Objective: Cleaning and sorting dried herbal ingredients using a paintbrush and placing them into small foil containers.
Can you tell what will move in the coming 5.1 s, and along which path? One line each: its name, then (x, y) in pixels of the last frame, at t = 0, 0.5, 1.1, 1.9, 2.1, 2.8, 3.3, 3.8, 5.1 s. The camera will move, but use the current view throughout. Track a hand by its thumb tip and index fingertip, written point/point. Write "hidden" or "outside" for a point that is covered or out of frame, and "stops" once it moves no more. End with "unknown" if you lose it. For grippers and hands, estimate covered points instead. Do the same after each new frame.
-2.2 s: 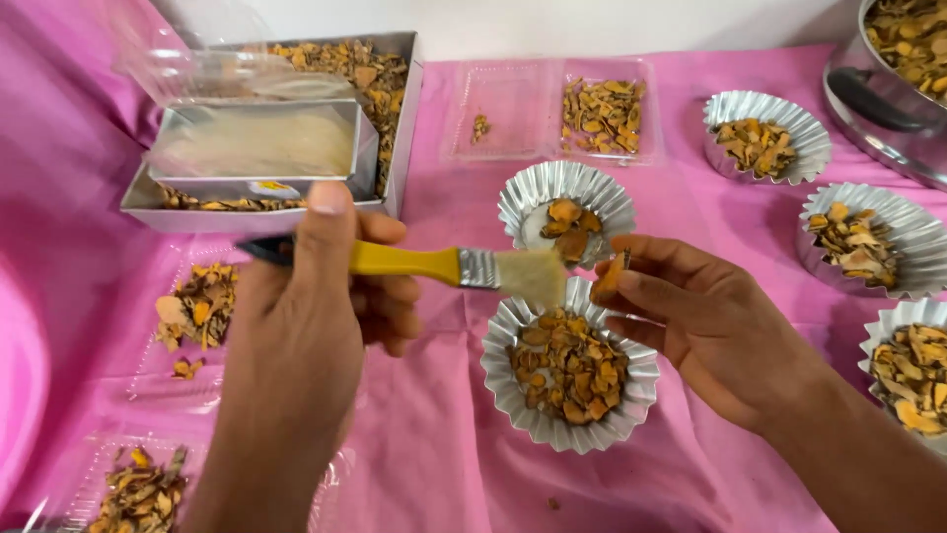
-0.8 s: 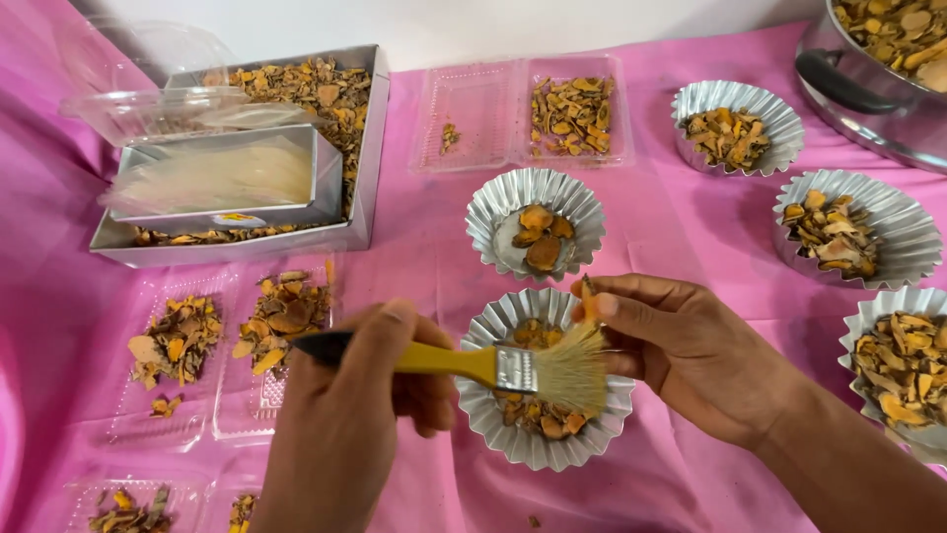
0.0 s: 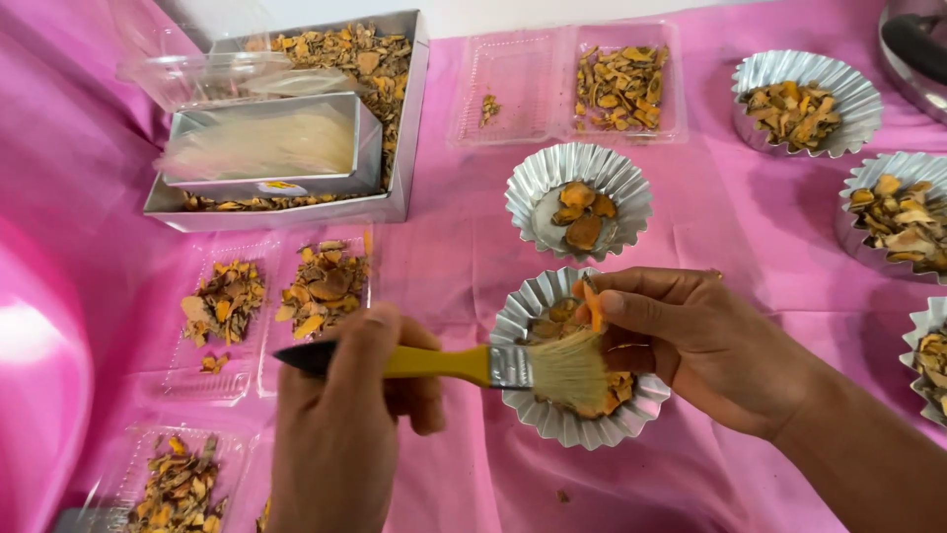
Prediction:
yellow-handled paintbrush: (441, 364) (468, 344) (445, 346) (436, 335) (473, 370) (429, 363) (447, 385) (442, 381) (439, 384)
large dried orange herb slice: (592, 305) (615, 303) (619, 311) (626, 321) (627, 304) (590, 335) (597, 328) (606, 322) (599, 287)
left hand: (377, 309)/(439, 348) (416, 274)/(474, 340) (404, 309)/(462, 365) (385, 297)/(455, 365) (437, 295)/(484, 376) (386, 334)/(442, 373) (402, 357)/(464, 395) (432, 354)/(478, 369) (448, 351)/(487, 378)
right hand: (607, 303)/(581, 298) (632, 299)/(610, 310) (616, 300)/(612, 307) (642, 309)/(631, 335) (644, 290)/(628, 318) (609, 315)/(582, 314) (611, 302)/(597, 315) (636, 343)/(598, 313) (612, 315)/(584, 297)

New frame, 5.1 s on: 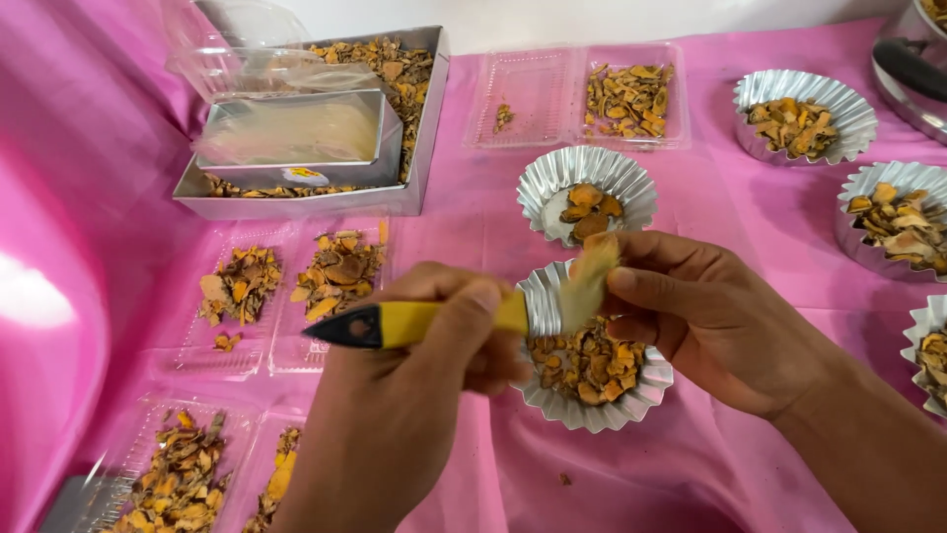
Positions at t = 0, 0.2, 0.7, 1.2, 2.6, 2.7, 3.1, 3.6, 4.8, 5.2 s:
yellow-handled paintbrush: (454, 318) (433, 285) (464, 330) (420, 332) (401, 327) (402, 326) (429, 317) (466, 314) (473, 347) (488, 334)
large dried orange herb slice: (604, 255) (604, 275) (615, 231) (552, 205) stops
left hand: (464, 286)/(499, 317) (436, 266)/(470, 298) (482, 302)/(509, 335) (424, 304)/(452, 326) (403, 301)/(429, 319) (406, 300)/(433, 318) (434, 292)/(460, 318) (470, 292)/(493, 312) (479, 329)/(500, 354) (486, 315)/(514, 335)
right hand: (616, 280)/(590, 265) (620, 278)/(591, 258) (618, 236)/(609, 224) (598, 329)/(598, 290) (586, 317)/(591, 334) (591, 310)/(591, 326) (605, 339)/(628, 349) (594, 326)/(589, 336) (602, 338)/(588, 332) (602, 332)/(597, 325)

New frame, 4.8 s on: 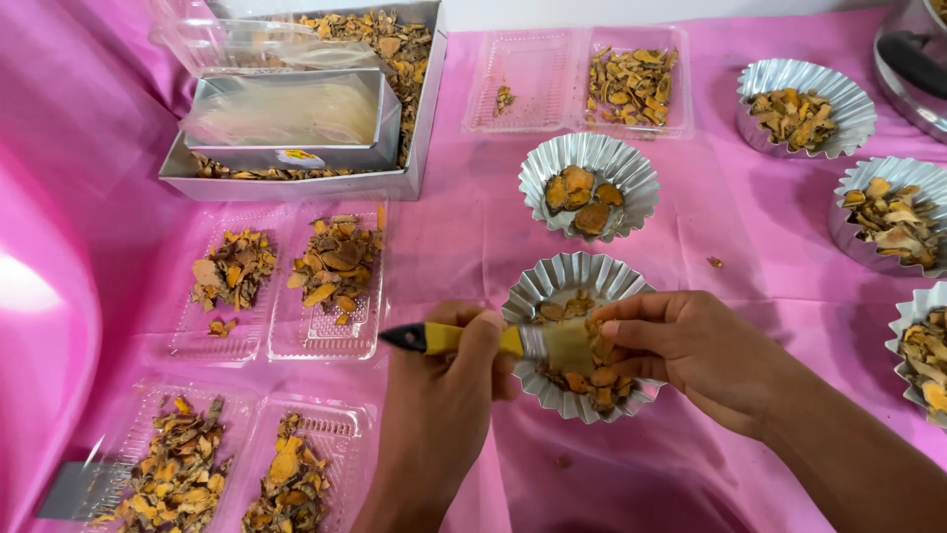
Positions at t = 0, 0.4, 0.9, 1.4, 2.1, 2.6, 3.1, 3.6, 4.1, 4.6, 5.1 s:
yellow-handled paintbrush: (485, 341) (502, 329) (478, 323) (454, 325) (506, 342) (477, 328) (450, 372) (459, 378) (460, 375) (464, 370) (474, 321)
small dried herb slice: (598, 327) (608, 328) (600, 330) (602, 327) (605, 327) (606, 321) (615, 205) hidden hidden hidden hidden
clump of dried herb chips: hidden hidden hidden hidden hidden hidden hidden hidden (570, 339) (585, 331) (604, 297)
left hand: (492, 323)/(512, 347) (500, 311)/(527, 330) (493, 304)/(516, 348) (456, 293)/(494, 337) (519, 313)/(522, 358) (468, 298)/(498, 330) (444, 346)/(468, 380) (463, 353)/(481, 381) (464, 355)/(481, 379) (470, 353)/(488, 373) (485, 299)/(511, 320)
right hand: (607, 330)/(593, 324) (607, 325)/(601, 317) (614, 326)/(605, 318) (622, 325)/(611, 318) (619, 314)/(618, 320) (623, 324)/(610, 313) (623, 240)/(622, 231) (594, 374)/(578, 359) (584, 343)/(585, 356) (583, 329)/(581, 330) (604, 287)/(595, 284)

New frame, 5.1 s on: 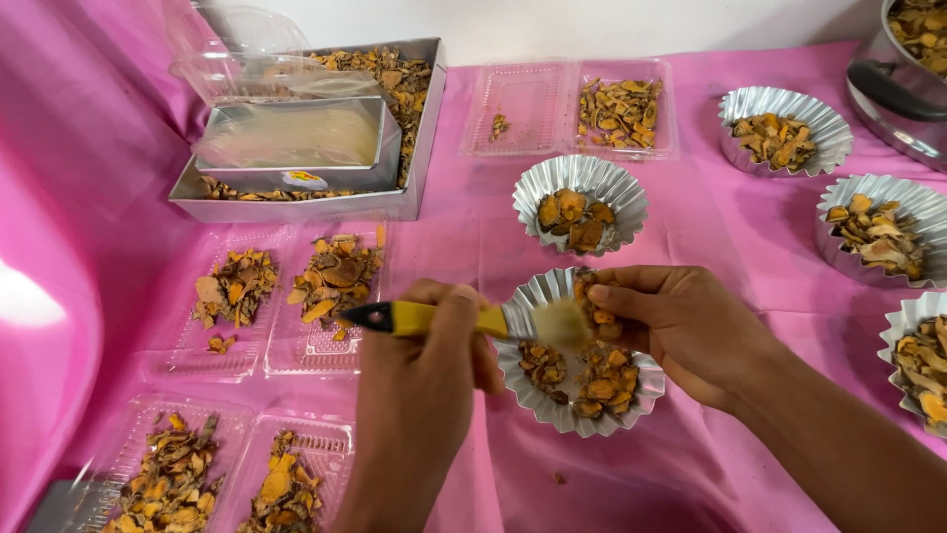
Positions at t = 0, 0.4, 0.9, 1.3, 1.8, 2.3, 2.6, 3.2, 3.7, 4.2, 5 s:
yellow-handled paintbrush: (465, 320) (477, 312) (496, 326) (491, 340) (458, 359) (466, 361) (505, 351) (496, 368) (473, 345) (485, 335) (482, 342)
clump of dried herb chips: (595, 303) (593, 312) (583, 301) (591, 276) (571, 230) (561, 221) hidden hidden hidden hidden hidden
pinch of dried herb chips: hidden hidden hidden hidden hidden hidden hidden (578, 371) (589, 341) (585, 300) (587, 330)
left hand: (475, 297)/(501, 319) (478, 290)/(499, 319) (502, 305)/(524, 331) (499, 317)/(514, 359) (461, 337)/(486, 364) (471, 338)/(490, 369) (511, 334)/(505, 368) (495, 347)/(487, 383) (488, 322)/(507, 347) (488, 312)/(509, 338) (479, 310)/(502, 347)
right hand: (595, 293)/(586, 291) (588, 293)/(574, 288) (595, 295)/(575, 290) (591, 263)/(584, 262) (590, 225)/(589, 254) (591, 258)/(583, 236) (602, 379)/(589, 370) (610, 372)/(607, 380) (578, 337)/(565, 336) (595, 311)/(582, 305) (589, 332)/(569, 326)

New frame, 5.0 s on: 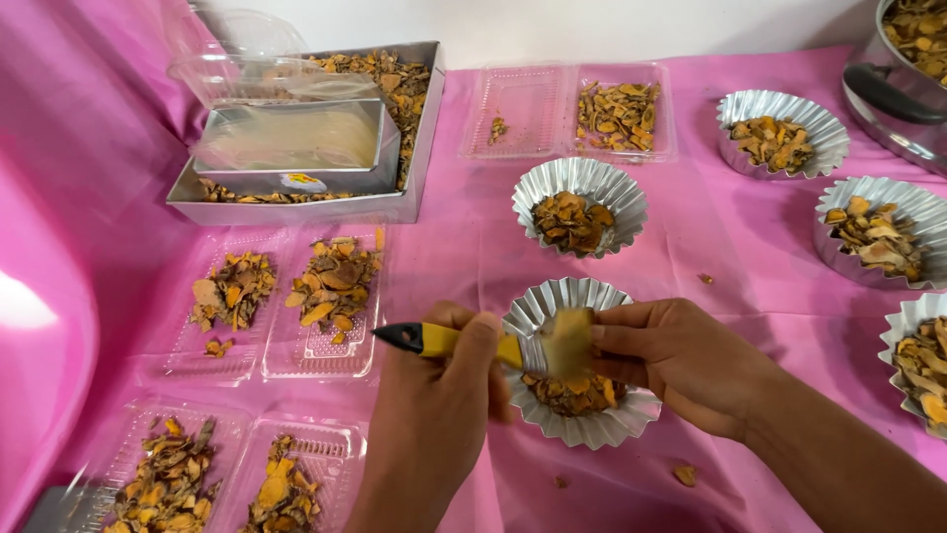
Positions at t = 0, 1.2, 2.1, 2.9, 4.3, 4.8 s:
yellow-handled paintbrush: (482, 346) (482, 366) (501, 373) (477, 359) (497, 379) (502, 383)
pinch of dried herb chips: (587, 333) (577, 217) hidden hidden hidden hidden
pinch of dried herb chips: hidden hidden (560, 376) (575, 338) (577, 217) hidden
left hand: (479, 314)/(502, 352) (486, 347)/(489, 377) (506, 353)/(505, 386) (480, 329)/(496, 354) (504, 359)/(499, 390) (510, 362)/(506, 395)
right hand: (589, 335)/(569, 329) (602, 367)/(565, 328) (580, 381)/(564, 391) (576, 345)/(562, 344) (589, 388)/(579, 345) (601, 390)/(587, 395)

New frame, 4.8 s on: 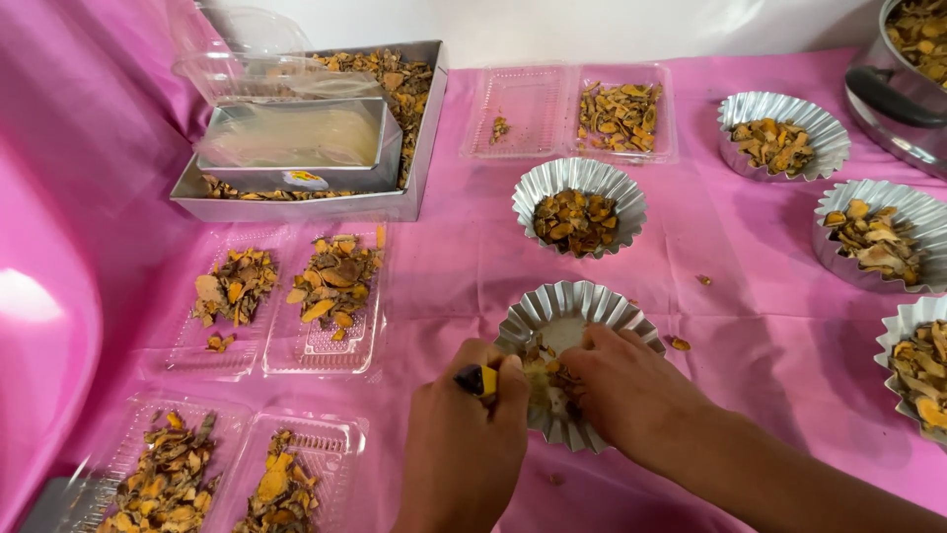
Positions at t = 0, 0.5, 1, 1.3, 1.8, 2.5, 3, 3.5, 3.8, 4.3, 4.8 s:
yellow-handled paintbrush: (500, 381) (471, 349) (461, 338) (461, 326) (483, 370) (516, 390) (466, 352) (483, 356) (480, 371) (491, 362) (487, 367)
pinch of dried herb bits: (565, 378) (570, 346) (582, 342) (575, 336) (586, 215) (587, 218) hidden hidden hidden hidden hidden
pinch of dried herb crumbs: hidden hidden hidden hidden hidden (560, 366) (572, 345) (587, 320) (595, 189) (587, 211) hidden
left hand: (508, 360)/(504, 393) (479, 329)/(500, 352) (472, 324)/(500, 343) (463, 307)/(492, 341) (491, 348)/(503, 383) (523, 373)/(520, 369) (476, 326)/(496, 353) (480, 331)/(499, 364) (473, 347)/(496, 379) (502, 343)/(508, 357) (503, 361)/(504, 364)
right hand: (598, 390)/(585, 394) (571, 349)/(558, 335) (584, 329)/(566, 319) (588, 322)/(564, 314) (582, 232)/(595, 185) (588, 399)/(566, 393) (570, 352)/(557, 343) (595, 318)/(584, 309) (589, 194)/(596, 166) (606, 365)/(565, 309) (568, 393)/(539, 320)

